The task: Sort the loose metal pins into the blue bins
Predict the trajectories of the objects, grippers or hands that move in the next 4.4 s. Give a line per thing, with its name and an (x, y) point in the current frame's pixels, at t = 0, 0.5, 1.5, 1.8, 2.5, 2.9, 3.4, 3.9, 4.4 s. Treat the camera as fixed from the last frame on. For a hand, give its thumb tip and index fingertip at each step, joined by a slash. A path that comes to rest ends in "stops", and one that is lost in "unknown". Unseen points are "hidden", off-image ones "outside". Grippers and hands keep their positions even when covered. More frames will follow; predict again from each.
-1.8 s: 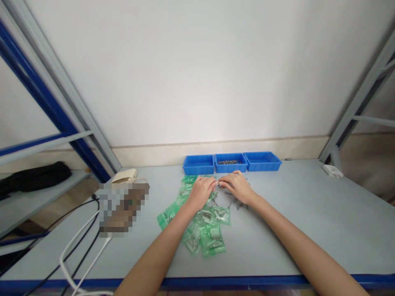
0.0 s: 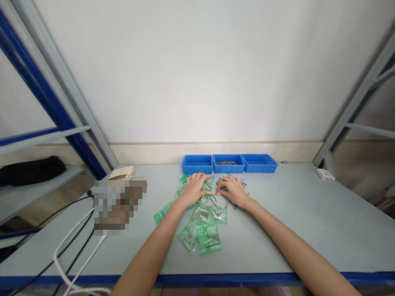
small metal pin: (215, 194) (219, 183) (219, 185) (219, 187) (219, 188) (219, 186) (219, 185) (224, 163) hidden
left hand: (211, 192)/(211, 181) (215, 185)/(215, 186) (218, 187)/(217, 187) (218, 187)/(216, 189) (219, 188)/(216, 189) (218, 186)/(216, 190) (219, 185)/(216, 192) (211, 183)/(213, 177) (208, 187)/(211, 184)
right hand: (217, 192)/(219, 193) (222, 182)/(223, 185) (222, 185)/(222, 192) (221, 189)/(220, 188) (221, 189)/(220, 189) (221, 189)/(219, 189) (223, 186)/(220, 188) (224, 163)/(224, 165) (211, 194)/(212, 189)

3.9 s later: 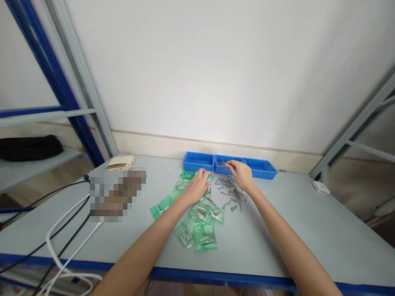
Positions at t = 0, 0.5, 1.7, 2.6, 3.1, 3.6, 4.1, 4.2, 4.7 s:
left hand: (210, 182)/(213, 176) (207, 186)/(210, 182) (215, 183)/(214, 186) (217, 185)/(213, 191) (216, 183)/(214, 188) (217, 183)/(214, 188) (216, 182)/(213, 190) (214, 178)/(211, 190) (206, 171)/(206, 183)
right hand: (226, 164)/(224, 165) (210, 193)/(210, 187) (220, 186)/(218, 184) (220, 185)/(219, 183) (219, 186)/(219, 183) (219, 187)/(219, 190) (220, 185)/(218, 186) (223, 182)/(221, 184) (234, 161)/(235, 157)

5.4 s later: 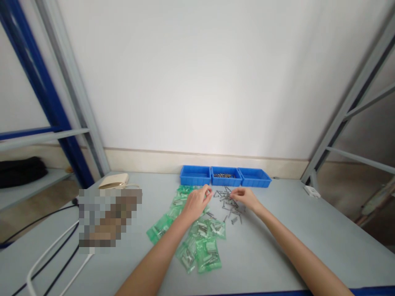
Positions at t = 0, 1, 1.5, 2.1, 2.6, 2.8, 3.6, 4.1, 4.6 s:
small metal pin: (230, 196) (222, 197) (220, 197) (221, 199) (222, 198) (221, 199) (222, 199) (220, 197) (231, 179)
left hand: (213, 193)/(212, 194) (218, 200)/(218, 200) (218, 199)/(214, 203) (219, 200)/(215, 206) (218, 201)/(217, 203) (218, 201)/(216, 206) (220, 202)/(218, 201) (217, 198)/(212, 207) (212, 190)/(210, 203)
right hand: (231, 197)/(230, 198) (224, 197)/(223, 199) (223, 198)/(222, 198) (221, 201)/(221, 203) (224, 197)/(225, 212) (223, 200)/(220, 200) (224, 199)/(223, 208) (222, 195)/(221, 203) (234, 180)/(231, 180)

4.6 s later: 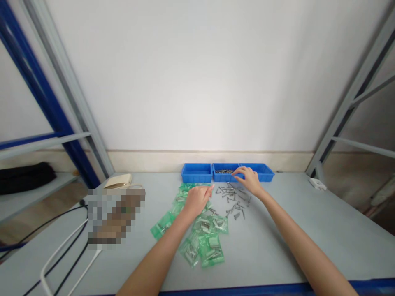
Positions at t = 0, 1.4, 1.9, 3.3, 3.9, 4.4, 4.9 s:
small metal pin: hidden (219, 191) (220, 191) (218, 191) (221, 169) hidden hidden
small metal pin: hidden hidden hidden hidden hidden (214, 214) (221, 192)
left hand: (212, 186)/(211, 198) (218, 191)/(217, 198) (218, 193)/(218, 195) (217, 190)/(213, 203) (199, 175)/(200, 192) (208, 182)/(206, 198) (218, 195)/(217, 195)
right hand: (235, 175)/(232, 175) (222, 191)/(220, 193) (221, 192)/(219, 194) (220, 193)/(217, 192) (221, 172)/(220, 172) (214, 215)/(215, 215) (224, 190)/(225, 192)

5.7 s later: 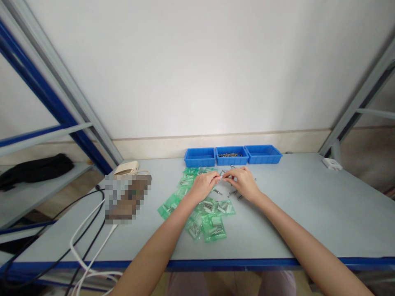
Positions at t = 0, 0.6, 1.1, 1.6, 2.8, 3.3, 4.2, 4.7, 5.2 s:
left hand: (220, 178)/(221, 181) (220, 178)/(221, 181) (220, 177)/(220, 183) (220, 177)/(217, 186) (220, 177)/(220, 183) (220, 177)/(220, 183) (221, 178)/(218, 186) (222, 177)/(215, 189) (212, 169)/(206, 185)
right hand: (224, 177)/(223, 179) (224, 177)/(221, 178) (223, 178)/(220, 178) (223, 178)/(222, 177) (224, 177)/(222, 179) (224, 177)/(222, 179) (223, 179)/(222, 181) (222, 180)/(222, 182) (232, 148)/(233, 146)

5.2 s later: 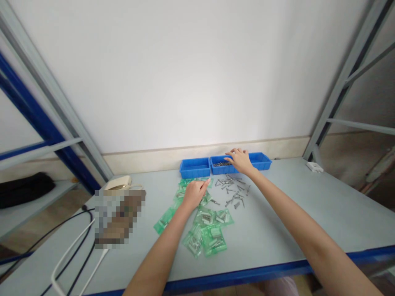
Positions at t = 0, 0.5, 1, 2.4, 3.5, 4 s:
small metal pin: hidden hidden (243, 177) (221, 188) stops
left hand: (209, 180)/(204, 196) (214, 184)/(208, 198) (215, 185)/(209, 200) (218, 190)/(219, 187) stops
right hand: (227, 158)/(228, 156) (242, 185)/(244, 186) (245, 178)/(246, 179) (224, 189)/(223, 189) (224, 188)/(223, 193) (224, 188)/(224, 194)

